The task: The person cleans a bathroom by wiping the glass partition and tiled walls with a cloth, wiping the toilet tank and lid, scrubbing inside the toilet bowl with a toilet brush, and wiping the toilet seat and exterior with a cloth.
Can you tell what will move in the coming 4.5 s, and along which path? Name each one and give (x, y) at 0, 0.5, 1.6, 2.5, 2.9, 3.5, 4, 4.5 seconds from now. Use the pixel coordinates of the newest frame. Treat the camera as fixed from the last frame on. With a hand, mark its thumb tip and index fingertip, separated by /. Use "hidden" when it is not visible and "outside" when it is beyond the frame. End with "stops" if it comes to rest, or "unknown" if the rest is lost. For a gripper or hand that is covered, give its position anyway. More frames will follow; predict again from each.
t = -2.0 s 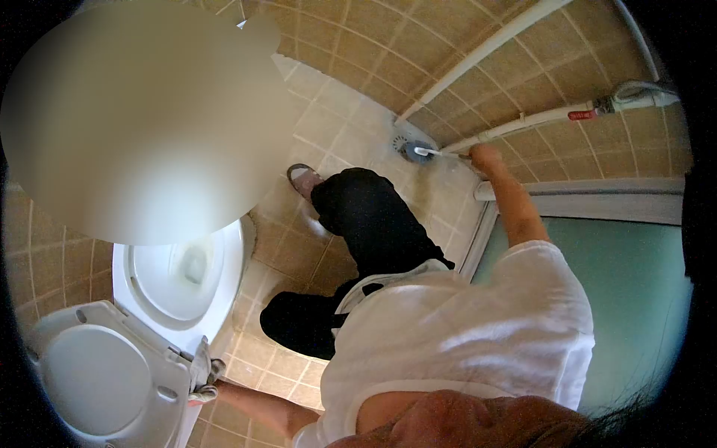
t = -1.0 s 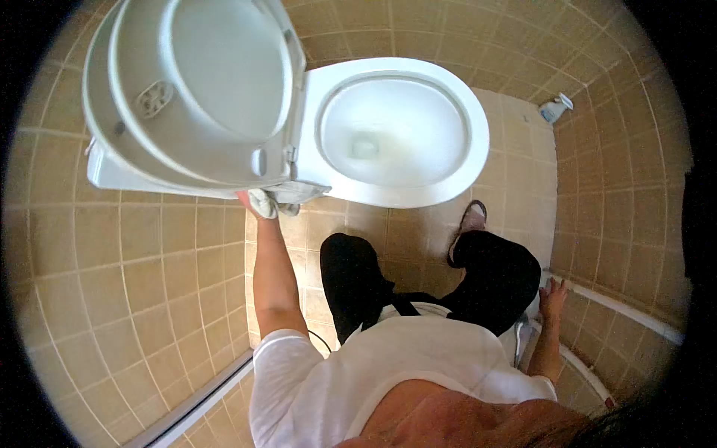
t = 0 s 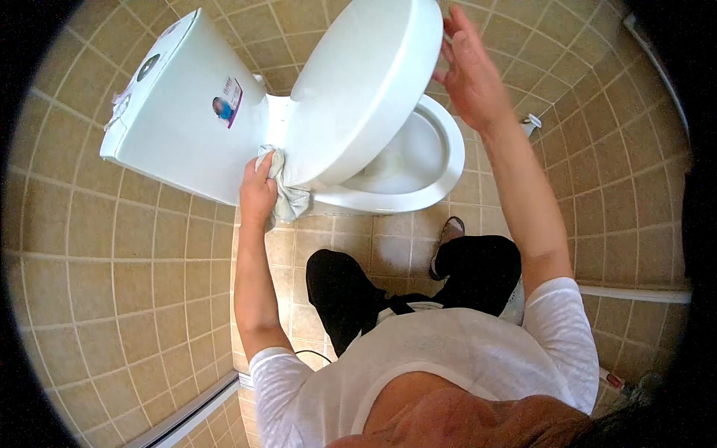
light grey cleaning cloth: (282, 188) (285, 188) (387, 186) (308, 146) (263, 200) (364, 209) (227, 207) (281, 220)
white toilet lid: (364, 90) (376, 100) hidden (370, 139) stops
white toilet seat: (370, 103) (376, 118) hidden hidden hidden hidden hidden hidden
left hand: (266, 180)/(272, 153) (278, 178)/(286, 153) (381, 195)/(389, 173) (308, 131)/(308, 112) (269, 208)/(249, 200) (364, 220)/(352, 206) (241, 209)/(220, 215) (288, 219)/(279, 229)
right hand: (452, 40)/(450, 15) (448, 81)/(468, 43) unknown

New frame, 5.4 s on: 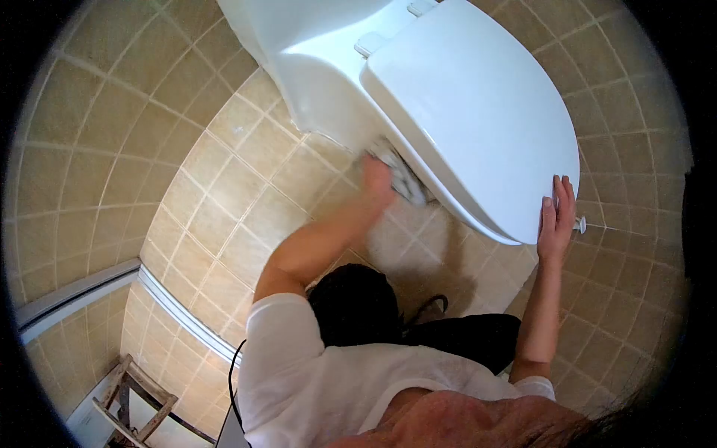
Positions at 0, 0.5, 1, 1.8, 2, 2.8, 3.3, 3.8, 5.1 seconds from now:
light grey cleaning cloth: (398, 174) (414, 193) (430, 241) (477, 225) (509, 220) (463, 148) (502, 202) (547, 198) (572, 236)
left hand: (380, 142)/(387, 137) (393, 163)/(397, 155) (430, 230)/(434, 215) (539, 164)/(551, 146) (541, 166)/(550, 145) (546, 166)/(547, 137) (542, 165)/(554, 142) (540, 167)/(551, 141) (557, 169)/(569, 153)
right hand: (549, 199)/(558, 177) (545, 197)/(556, 179) (466, 235)/(439, 225) (476, 222)/(463, 208) (507, 227)/(498, 214) (463, 152)/(460, 153) (499, 203)/(488, 194) (547, 205)/(540, 200) (574, 245)/(575, 231)

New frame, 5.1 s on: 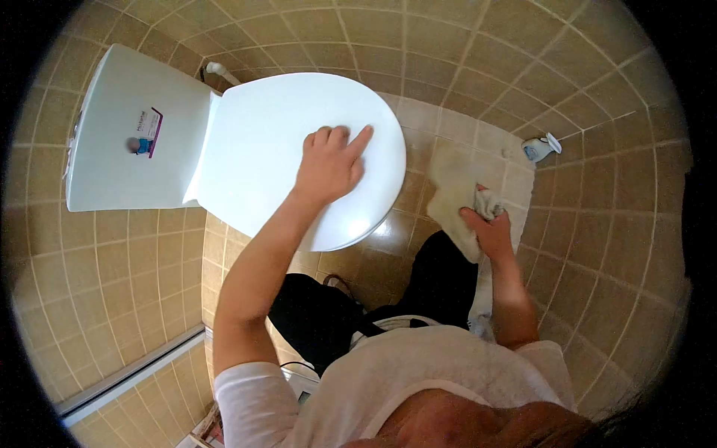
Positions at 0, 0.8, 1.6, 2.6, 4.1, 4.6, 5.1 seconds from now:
light grey cleaning cloth: (463, 198) (339, 89) (258, 78) (315, 119) (419, 110) (381, 65) (357, 99)
left hand: (357, 161)/(367, 133) (267, 141)/(254, 118) (274, 124)/(249, 109) (275, 118)/(253, 105) (198, 142)/(189, 128) unknown
right hand: (464, 210)/(473, 188) (323, 88)/(328, 60) (250, 82)/(241, 72) (316, 132)/(317, 138) (397, 108)/(389, 110) (382, 62)/(373, 52) (363, 109)/(342, 80)

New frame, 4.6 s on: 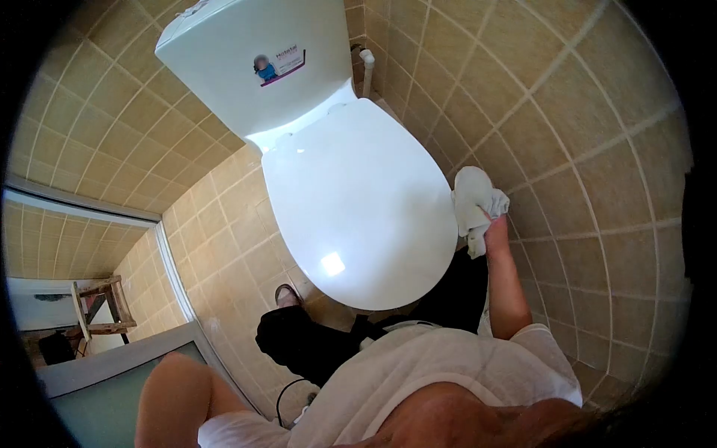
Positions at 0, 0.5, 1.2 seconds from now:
light grey cleaning cloth: (476, 205) (443, 217) (429, 178)
right hand: (480, 205)/(480, 190) (440, 227)/(447, 195) (422, 187)/(433, 155)

